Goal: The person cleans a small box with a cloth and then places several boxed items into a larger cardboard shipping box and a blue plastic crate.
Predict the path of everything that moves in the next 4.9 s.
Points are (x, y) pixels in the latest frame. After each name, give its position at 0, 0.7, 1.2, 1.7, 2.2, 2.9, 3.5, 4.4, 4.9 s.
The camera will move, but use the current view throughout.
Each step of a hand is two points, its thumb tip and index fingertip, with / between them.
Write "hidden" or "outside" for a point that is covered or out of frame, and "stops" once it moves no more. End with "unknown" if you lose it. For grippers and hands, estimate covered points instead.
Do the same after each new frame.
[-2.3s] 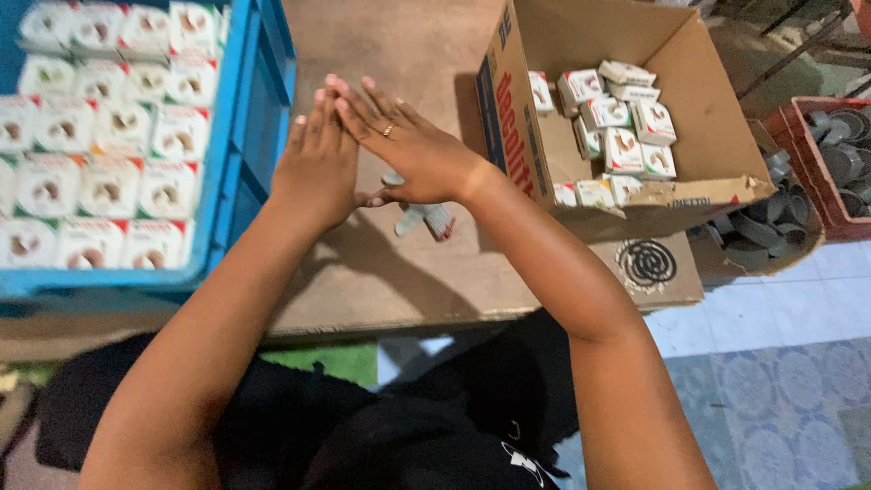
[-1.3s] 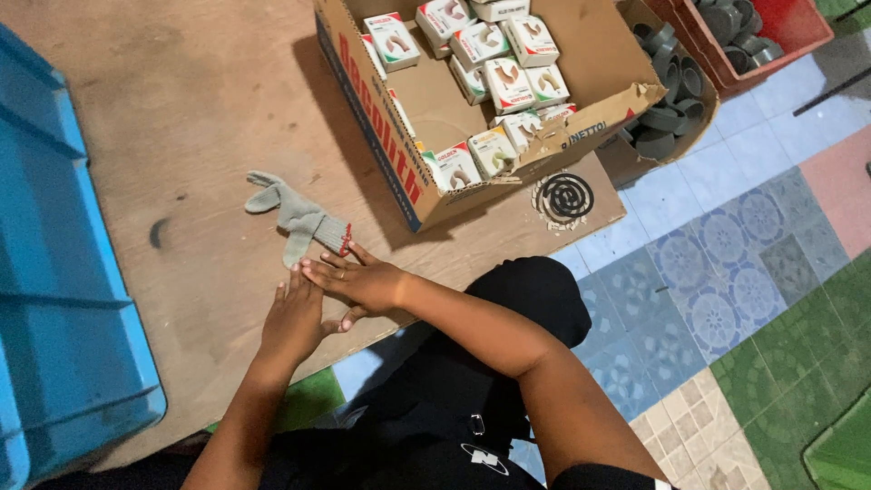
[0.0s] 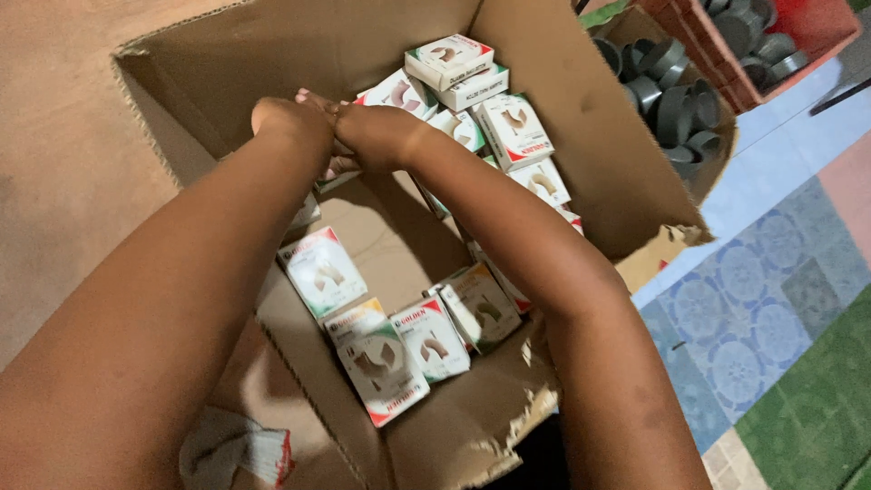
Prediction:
small white cable clip box: hidden (307, 116) (315, 110) (324, 137) (328, 131) (256, 183) outside outside outside
grey cloth glove with red cuff: (238, 446) (238, 446) (238, 446) (238, 446) (238, 446) (238, 446) (238, 446) (238, 446) (189, 408)
left hand: (307, 178)/(302, 111) (352, 174)/(320, 137) (348, 207)/(340, 150) (332, 174)/(311, 114) (317, 162)/(304, 107) (270, 251)/(215, 119) outside outside outside/(132, 484)
right hand: (330, 165)/(301, 114) (345, 174)/(304, 105) (348, 139)/(352, 134) (349, 185)/(310, 93) (329, 164)/(358, 129) (292, 262)/(213, 82) outside outside (214, 462)/(199, 465)

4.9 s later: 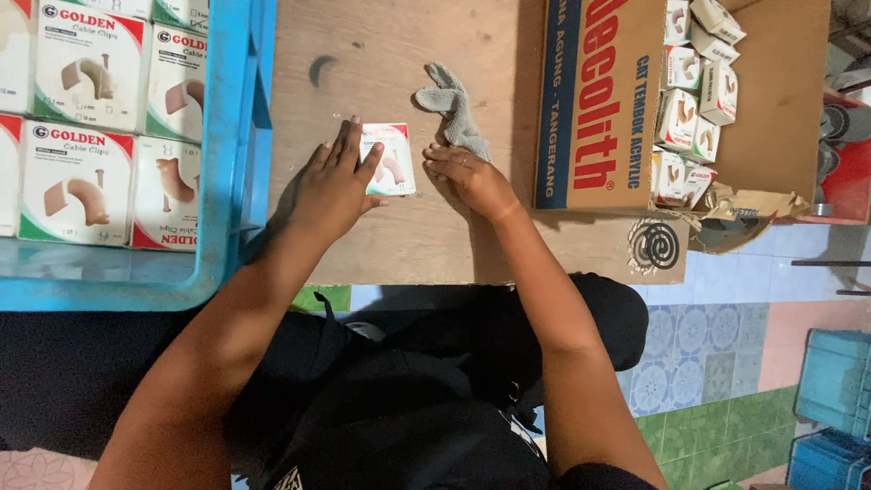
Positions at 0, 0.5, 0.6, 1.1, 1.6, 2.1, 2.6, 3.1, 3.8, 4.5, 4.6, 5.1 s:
grey cloth glove with red cuff: (459, 122) (445, 141) (443, 143) (439, 142) (436, 135) (436, 136) (442, 125) (441, 124) (437, 137) (441, 140) (444, 135) (449, 130)
left hand: (383, 195)/(379, 145) (379, 193)/(368, 123) (379, 196)/(362, 118) (366, 197)/(355, 115) (368, 203)/(353, 115) (361, 200)/(358, 119) (375, 198)/(362, 122) unknown
right hand: (438, 171)/(429, 166) (388, 206)/(382, 181) (384, 221)/(380, 187) (368, 236)/(365, 181) (360, 214)/(359, 159) (360, 200)/(361, 148) (367, 182)/(376, 132) (383, 202)/(383, 162) (392, 222)/(385, 190) (377, 212)/(369, 175) (368, 189)/(366, 145) (368, 175)/(371, 126)

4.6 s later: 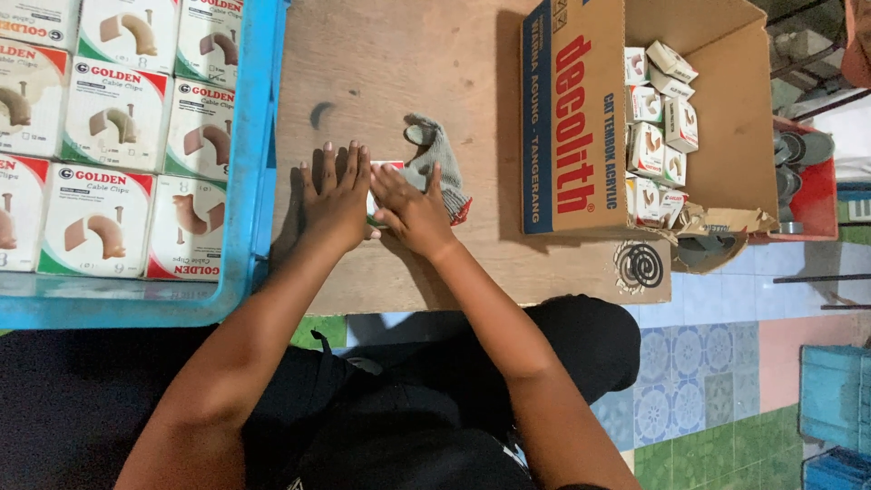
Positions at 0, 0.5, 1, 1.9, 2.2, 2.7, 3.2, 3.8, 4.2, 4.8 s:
left hand: (373, 232)/(363, 151) (375, 231)/(362, 157) (374, 230)/(364, 161) (371, 228)/(358, 169) (369, 227)/(362, 158) (374, 231)/(366, 160) (370, 229)/(366, 160) (365, 228)/(367, 161) (371, 229)/(369, 162) (373, 233)/(363, 158)
right hand: (369, 216)/(366, 178) (368, 203)/(370, 161) (369, 196)/(380, 156) (368, 216)/(361, 172) (374, 240)/(365, 196) (373, 217)/(377, 170) (376, 224)/(382, 178) (371, 254)/(367, 224) (372, 248)/(373, 211) (373, 216)/(384, 173)

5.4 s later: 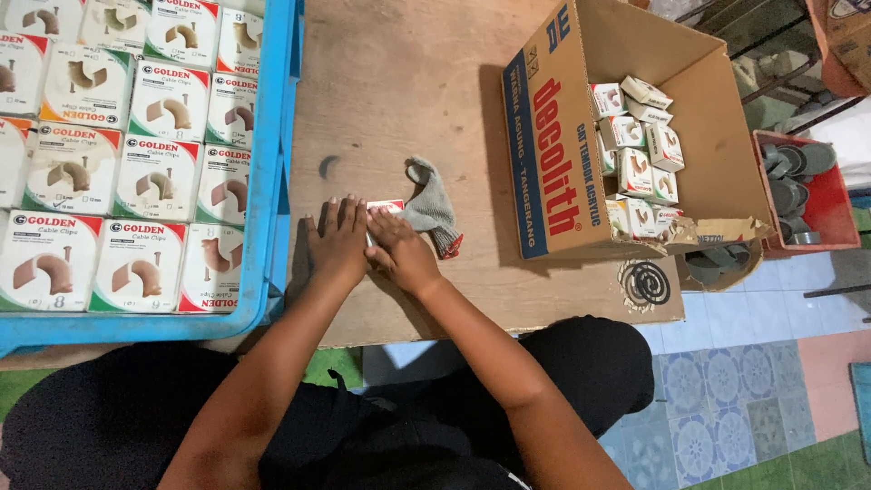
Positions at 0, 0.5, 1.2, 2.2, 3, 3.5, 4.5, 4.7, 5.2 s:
small white cable clip box: (380, 229) (380, 230) (383, 232) (384, 233) (395, 227) (401, 217) (384, 228) (384, 230) (381, 223)
left hand: (368, 260)/(360, 201) (373, 263)/(363, 199) (377, 264)/(368, 206) (375, 263)/(367, 211) (383, 258)/(389, 208) (393, 240)/(396, 203) (383, 256)/(382, 231) (378, 260)/(380, 240) (378, 269)/(378, 243)
right hand: (364, 251)/(366, 217) (368, 260)/(367, 220) (397, 270)/(394, 240) (397, 270)/(377, 210) (399, 240)/(391, 212) (409, 229)/(412, 212) (427, 257)/(421, 250) (427, 242)/(422, 241) (376, 266)/(388, 205)

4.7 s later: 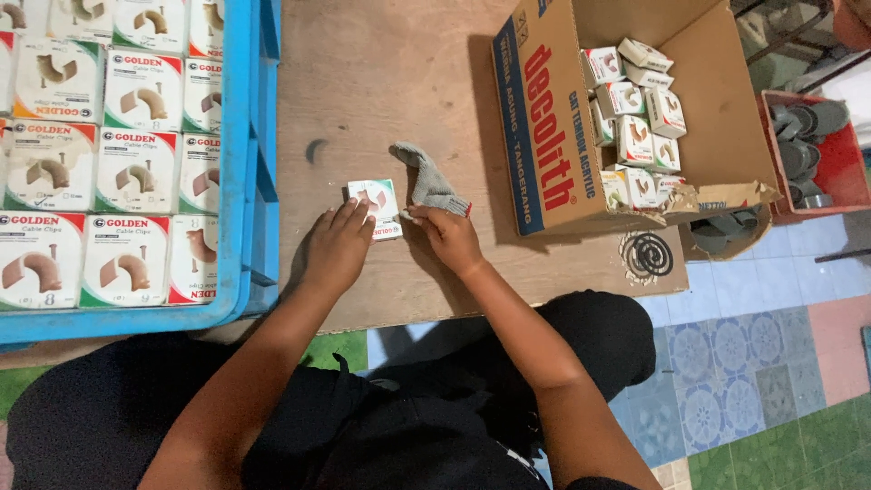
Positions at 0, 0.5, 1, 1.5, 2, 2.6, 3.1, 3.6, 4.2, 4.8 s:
left hand: (369, 241)/(371, 220) (370, 250)/(369, 224) (365, 237)/(371, 228) (363, 236)/(361, 234) (359, 238)/(357, 197) (360, 240)/(353, 183) (359, 238)/(350, 183) (370, 239)/(358, 188) (367, 231)/(355, 194) (362, 241)/(356, 187)
right hand: (419, 220)/(413, 219) (368, 247)/(378, 184) (372, 224)/(376, 182) (379, 243)/(379, 206) (377, 242)/(375, 212) (360, 240)/(361, 198) (356, 235)/(356, 192) (358, 247)/(359, 200) (363, 231)/(374, 184) (366, 257)/(368, 216)

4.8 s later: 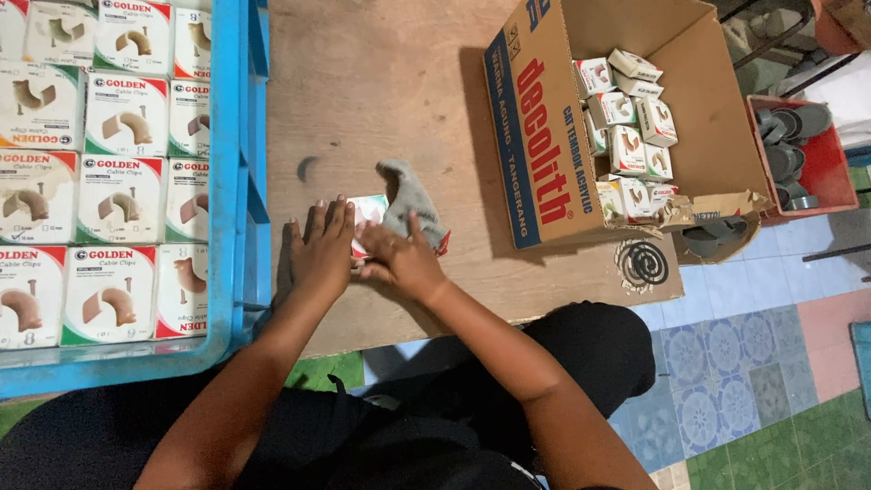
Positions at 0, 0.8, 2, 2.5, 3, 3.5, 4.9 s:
grey cloth glove with red cuff: (411, 204) (412, 204) (419, 188) (420, 191) (411, 202) (412, 198) (421, 193)
right hand: (359, 277)/(359, 234) (364, 293)/(353, 245) (370, 249)/(366, 214) (369, 253)/(369, 210) (387, 275)/(374, 257) (381, 272)/(374, 246) (355, 238)/(357, 196)

